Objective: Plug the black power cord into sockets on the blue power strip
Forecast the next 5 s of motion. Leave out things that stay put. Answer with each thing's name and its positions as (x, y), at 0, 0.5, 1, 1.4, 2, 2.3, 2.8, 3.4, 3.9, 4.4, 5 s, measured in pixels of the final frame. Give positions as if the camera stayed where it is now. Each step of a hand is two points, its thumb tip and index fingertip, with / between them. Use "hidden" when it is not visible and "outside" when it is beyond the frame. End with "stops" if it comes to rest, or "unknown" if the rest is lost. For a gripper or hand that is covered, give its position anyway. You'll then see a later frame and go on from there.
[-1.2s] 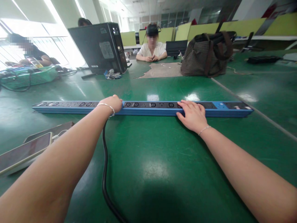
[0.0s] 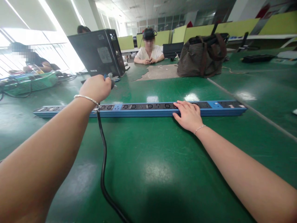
black power cord with plug: (105, 147) (123, 151) (129, 150) (130, 149) (128, 149) (130, 150) (131, 145) (135, 146) (139, 148) stops
left hand: (109, 80)/(104, 88) (133, 101)/(133, 106) (140, 103)/(137, 111) (140, 103)/(136, 111) (142, 105)/(137, 111) (143, 105)/(138, 105) (135, 108)/(135, 104) (136, 110)/(137, 105) (137, 111)/(136, 104) stops
right hand: (174, 113)/(173, 104) (174, 113)/(174, 105) (174, 113)/(173, 105) (174, 113)/(173, 105) (174, 113)/(174, 105) (174, 113)/(173, 105) (172, 115)/(171, 104) (136, 108)/(135, 104) (138, 110)/(135, 104) (139, 111)/(136, 105) (142, 109)/(138, 101)

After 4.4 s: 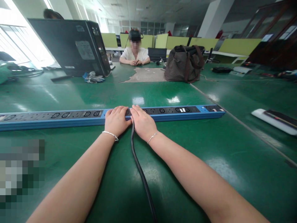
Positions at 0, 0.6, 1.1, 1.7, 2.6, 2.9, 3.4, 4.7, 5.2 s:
black power cord with plug: (135, 157) (135, 156) (136, 156) (136, 156) (136, 157) (144, 154) (197, 155) (185, 156) (185, 158)
left hand: (130, 117)/(129, 109) (132, 117)/(129, 109) (133, 116)/(129, 108) (133, 116)/(129, 109) (134, 116)/(129, 109) (135, 118)/(129, 108) stops
right hand: (134, 116)/(130, 110) (136, 114)/(132, 105) (137, 111)/(132, 106) (135, 113)/(133, 106) (135, 112)/(132, 106) (139, 106)/(137, 99) (180, 105)/(180, 99) (172, 110)/(169, 104) (171, 111)/(169, 104)

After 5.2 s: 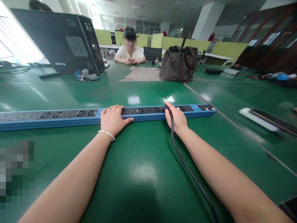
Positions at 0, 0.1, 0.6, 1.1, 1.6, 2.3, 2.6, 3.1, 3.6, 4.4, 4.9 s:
black power cord with plug: (179, 155) (179, 155) (179, 156) (180, 153) (202, 151) (211, 155) (211, 156) (212, 157) (211, 156) (210, 154) (209, 154)
right hand: (166, 110)/(164, 103) (167, 110)/(166, 102) (167, 109)/(165, 103) (166, 109)/(165, 104) (194, 99)/(189, 94) (193, 104)/(189, 103) (191, 105)/(188, 103) stops

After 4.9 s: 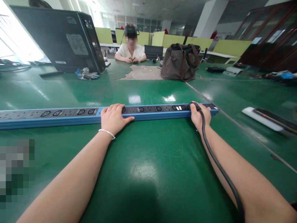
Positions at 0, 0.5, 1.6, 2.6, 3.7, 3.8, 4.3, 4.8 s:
black power cord with plug: (212, 154) (226, 154) (220, 156) (221, 157) (226, 153) (222, 154) (227, 154) (225, 152)
right hand: (193, 105)/(191, 103) (215, 100)/(205, 101) (200, 104)/(198, 103) (207, 100)/(206, 99) (200, 104)/(198, 104) stops

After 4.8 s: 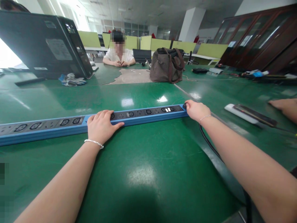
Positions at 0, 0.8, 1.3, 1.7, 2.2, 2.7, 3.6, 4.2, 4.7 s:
black power cord with plug: (213, 149) (204, 143) (204, 144) (200, 143) (198, 144) (199, 144) (205, 150) (210, 151) (204, 149)
right hand: (187, 105)/(185, 104) (193, 103)/(197, 104) (194, 101)/(194, 103) (184, 103)/(185, 105) (182, 103)/(185, 105) (182, 104)/(184, 105) (179, 105)/(183, 107) (177, 106)/(180, 109) unknown

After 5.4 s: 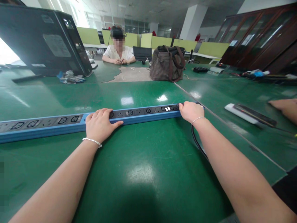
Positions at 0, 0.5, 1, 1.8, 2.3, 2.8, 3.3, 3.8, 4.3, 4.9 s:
black power cord with plug: (198, 146) (197, 144) (198, 144) (199, 150) (185, 150) (183, 149) (183, 150) (184, 152) (179, 153) (175, 154)
right hand: (180, 104)/(185, 108) (180, 105)/(185, 109) (180, 105)/(186, 109) (177, 98)/(178, 107) (160, 104)/(162, 115) (156, 107)/(161, 118) (155, 109)/(159, 114) (158, 112)/(158, 115) (156, 109)/(158, 113) (157, 107)/(159, 109)

